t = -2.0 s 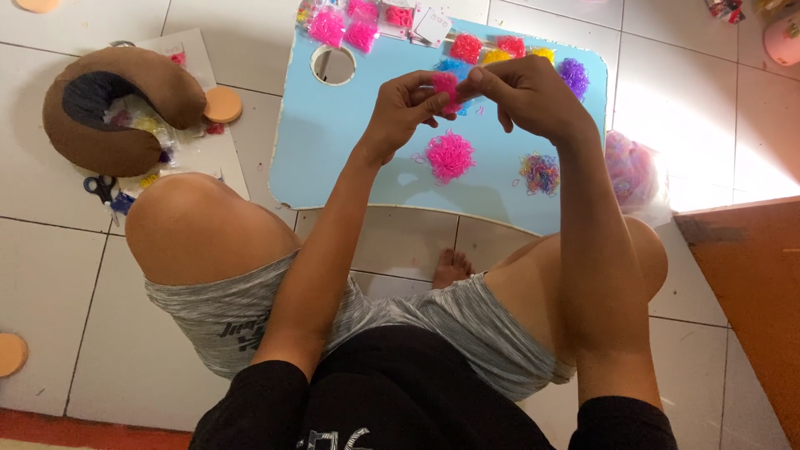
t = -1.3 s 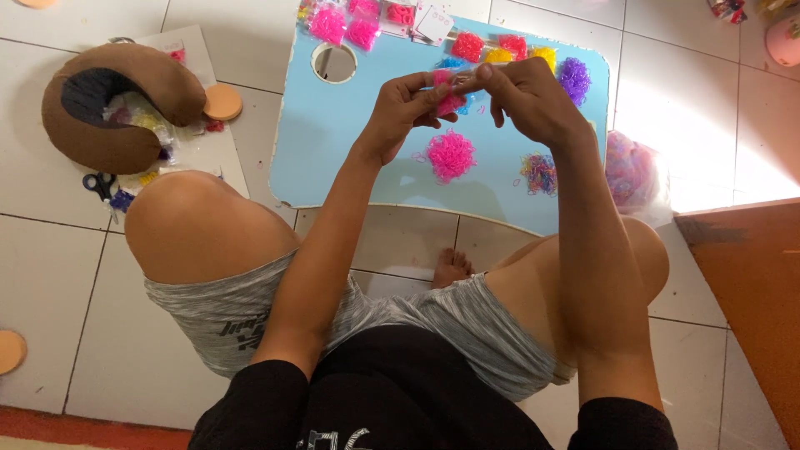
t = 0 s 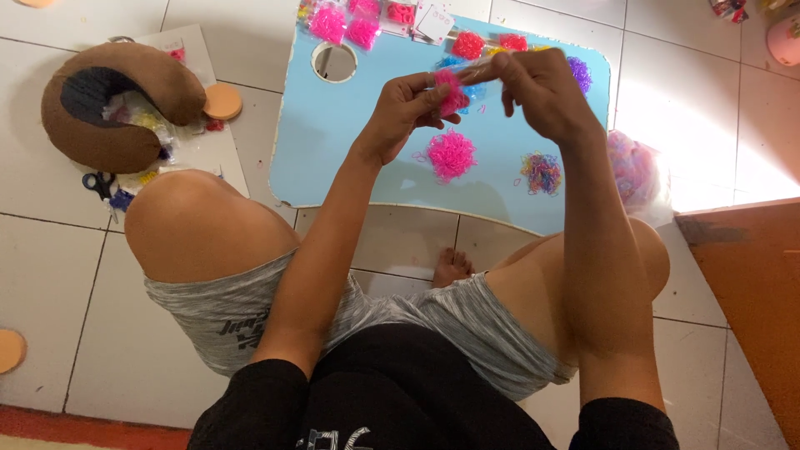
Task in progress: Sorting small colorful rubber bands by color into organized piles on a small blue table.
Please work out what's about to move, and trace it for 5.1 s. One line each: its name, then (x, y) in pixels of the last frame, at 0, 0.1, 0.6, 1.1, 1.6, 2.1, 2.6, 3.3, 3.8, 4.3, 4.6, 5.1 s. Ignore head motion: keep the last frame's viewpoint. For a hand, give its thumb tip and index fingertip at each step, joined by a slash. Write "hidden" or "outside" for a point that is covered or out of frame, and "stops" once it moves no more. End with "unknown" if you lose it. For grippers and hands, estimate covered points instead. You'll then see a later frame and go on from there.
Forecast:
clear plastic bag of pink rubber bands: (450, 90) (450, 90) (381, 21) (371, 4) (406, 56) (454, 95) (457, 96) (457, 98) (453, 97) (452, 93) (421, 60) (341, 3)
left hand: (446, 94)/(457, 88) (447, 93)/(458, 89) (378, 37)/(383, 30) (370, 28)/(369, 21) (412, 72)/(408, 47) (455, 114)/(455, 97) (455, 115)/(458, 98) (455, 112)/(458, 96) (446, 104)/(458, 95) (444, 104)/(455, 94) (422, 76)/(425, 58) (338, 23)/(342, 15)
right hand: (498, 59)/(471, 82) (488, 64)/(465, 84) (475, 99)/(475, 90) (419, 153)/(415, 156) (463, 82)/(465, 69) (500, 67)/(510, 52) (512, 52)/(499, 78) (500, 55)/(476, 85) (490, 66)/(470, 115) (513, 53)/(484, 104) (562, 29)/(532, 33) (473, 158)/(461, 148)

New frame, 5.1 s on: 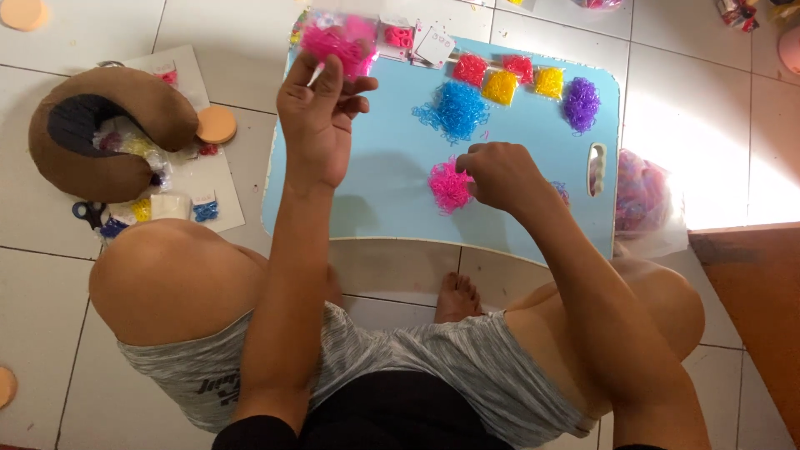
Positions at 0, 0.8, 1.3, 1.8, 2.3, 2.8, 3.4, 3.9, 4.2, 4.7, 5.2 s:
clear plastic bag of pink rubber bands: (335, 45) (335, 46) (339, 49) (378, 70) (453, 123) (463, 132) (470, 146) (469, 145) (468, 142) (463, 138) (463, 132)
left hand: (332, 66)/(336, 57) (331, 67)/(337, 59) (335, 72)/(341, 66) (390, 92)/(389, 76) (455, 140)/(458, 122) (463, 147)/(467, 128) (470, 163)/(473, 146) (470, 163)/(472, 146) (465, 159)/(470, 140) (462, 155)/(467, 134) (458, 148)/(467, 126)
right hand: (476, 183)/(463, 172) (484, 174)/(482, 167) (485, 174)/(487, 167) (496, 147)/(496, 141) (525, 109)/(533, 97) (508, 110)/(522, 103) (497, 108)/(509, 96) (499, 105)/(508, 97) (525, 75)/(495, 102) (482, 111)/(475, 127) (502, 97)/(481, 122)

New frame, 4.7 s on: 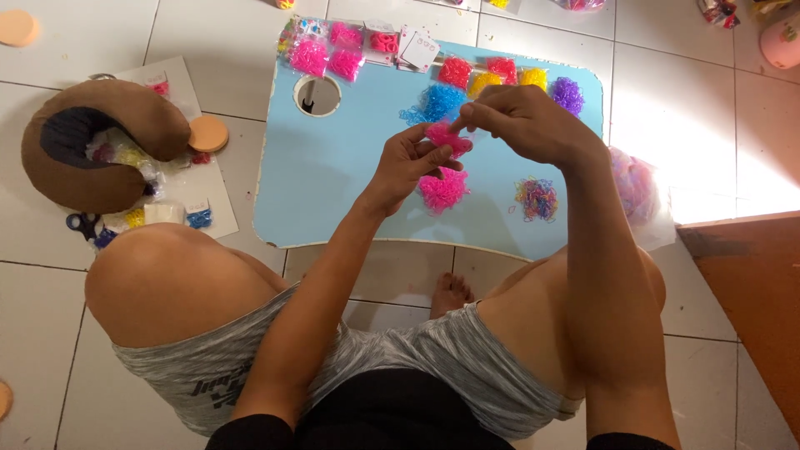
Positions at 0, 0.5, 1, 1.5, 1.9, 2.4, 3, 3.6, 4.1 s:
left hand: (449, 154)/(454, 134) (444, 148)/(453, 126) (441, 144)/(452, 131) (439, 143)/(451, 132) (438, 143)/(451, 133) (432, 136)/(445, 137) stops
right hand: (465, 110)/(460, 127) (485, 96)/(466, 121) (481, 92)/(461, 113) (482, 98)/(467, 121) (471, 107)/(452, 125) (502, 117)/(478, 121) (488, 117)/(461, 141) (480, 126)/(464, 162) (502, 118)/(467, 137)

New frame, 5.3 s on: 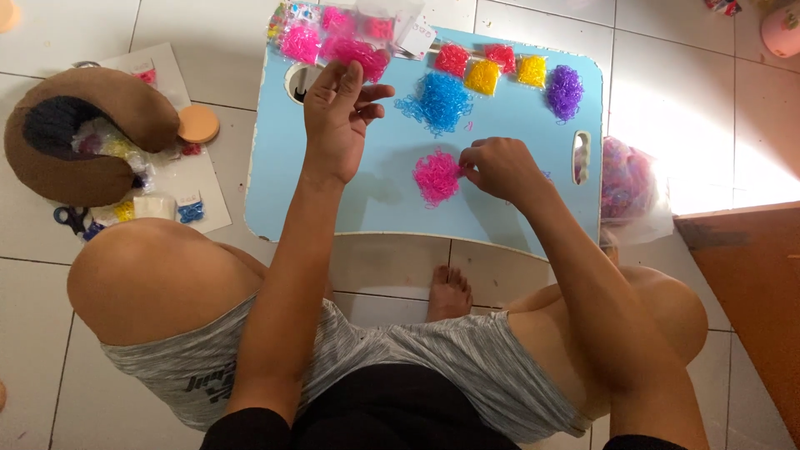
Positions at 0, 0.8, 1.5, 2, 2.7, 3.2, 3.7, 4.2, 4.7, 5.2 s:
clear plastic bag of pink rubber bands: (359, 56) (389, 75) (453, 134) (457, 133) (442, 117) (383, 65) (370, 57) (382, 64) (398, 75) (423, 98)
left hand: (355, 70)/(362, 71) (386, 87)/(393, 79) (451, 145)/(458, 135) (452, 145)/(459, 135) (439, 130)/(445, 121) (377, 76)/(383, 79) (366, 70)/(370, 74) (379, 76)/(384, 76) (397, 88)/(401, 87) (420, 111)/(425, 104)
right hand: (468, 169)/(463, 164) (476, 155)/(480, 150) (508, 126)/(513, 119) (510, 108)/(500, 119) (527, 76)/(497, 92) (466, 188)/(452, 154) (463, 172)/(461, 165) (470, 162)/(469, 157) (470, 168)/(467, 162) (473, 159)/(472, 152)

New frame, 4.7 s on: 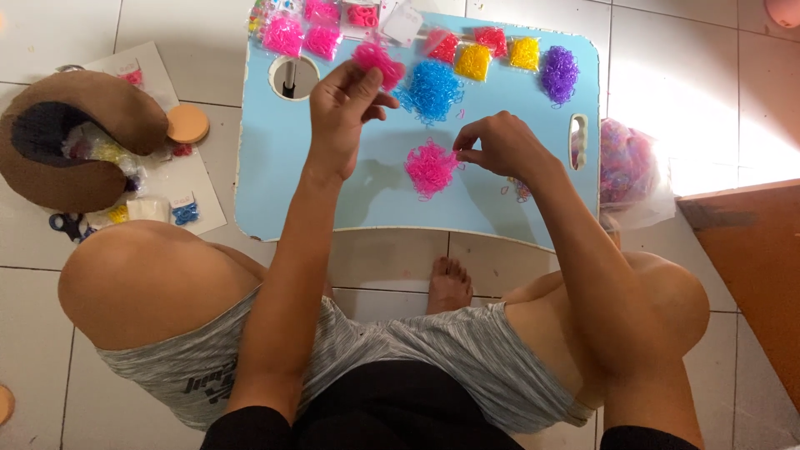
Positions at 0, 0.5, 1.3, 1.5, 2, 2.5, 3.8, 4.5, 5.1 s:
clear plastic bag of pink rubber bands: (379, 64) (408, 87) (441, 117) (445, 118) (446, 113) (444, 109) (459, 82) (422, 107) (420, 108)
pinch of pink rubber bands: (456, 156) (461, 151) (493, 98) (494, 102) hidden hidden hidden hidden hidden
left hand: (378, 77)/(383, 76) (405, 100)/(410, 93) (440, 128)/(445, 115) (445, 131)/(449, 119) (442, 124)/(447, 115) (439, 122)/(445, 109) (381, 264)/(366, 234) (391, 118)/(369, 77) (420, 124)/(429, 115)
right hand: (462, 157)/(459, 150) (465, 147)/(463, 140) (499, 102)/(504, 90) (495, 104)/(500, 94) (500, 78)/(488, 89) (486, 73)/(470, 101) (456, 59)/(478, 74) (432, 82)/(439, 97) (435, 72)/(435, 93)

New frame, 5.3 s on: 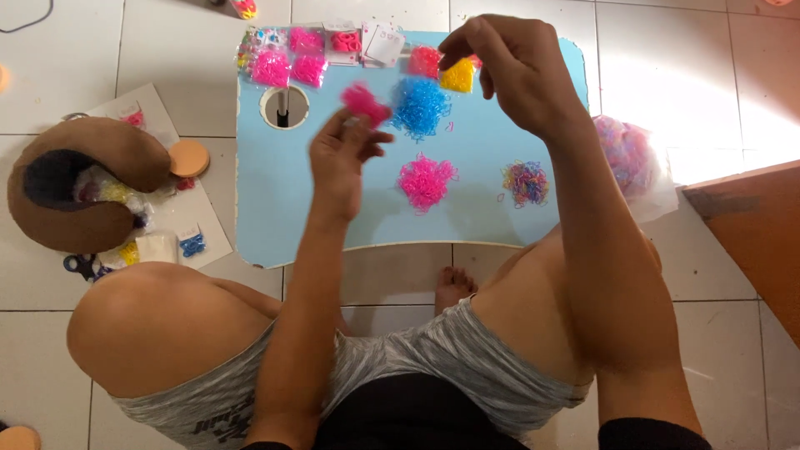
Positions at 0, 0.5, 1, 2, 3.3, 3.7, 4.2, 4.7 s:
clear plastic bag of pink rubber bands: (366, 104) (187, 78) (194, 83) (344, 105) (417, 136) (421, 139) (418, 145) (417, 148)
left hand: (364, 123)/(367, 109) (193, 107)/(192, 94) (199, 109)/(204, 88) (348, 121)/(343, 106) (415, 153)/(417, 138) (418, 155)/(423, 139) (409, 142)/(424, 135) (409, 143)/(422, 138)
right hand: (472, 24)/(444, 49) (453, 180)/(450, 162) (457, 165)/(453, 161) (450, 160)/(449, 156) (451, 101)/(448, 108) (446, 102)/(440, 122) (435, 115)/(431, 122) (421, 133)/(427, 139)

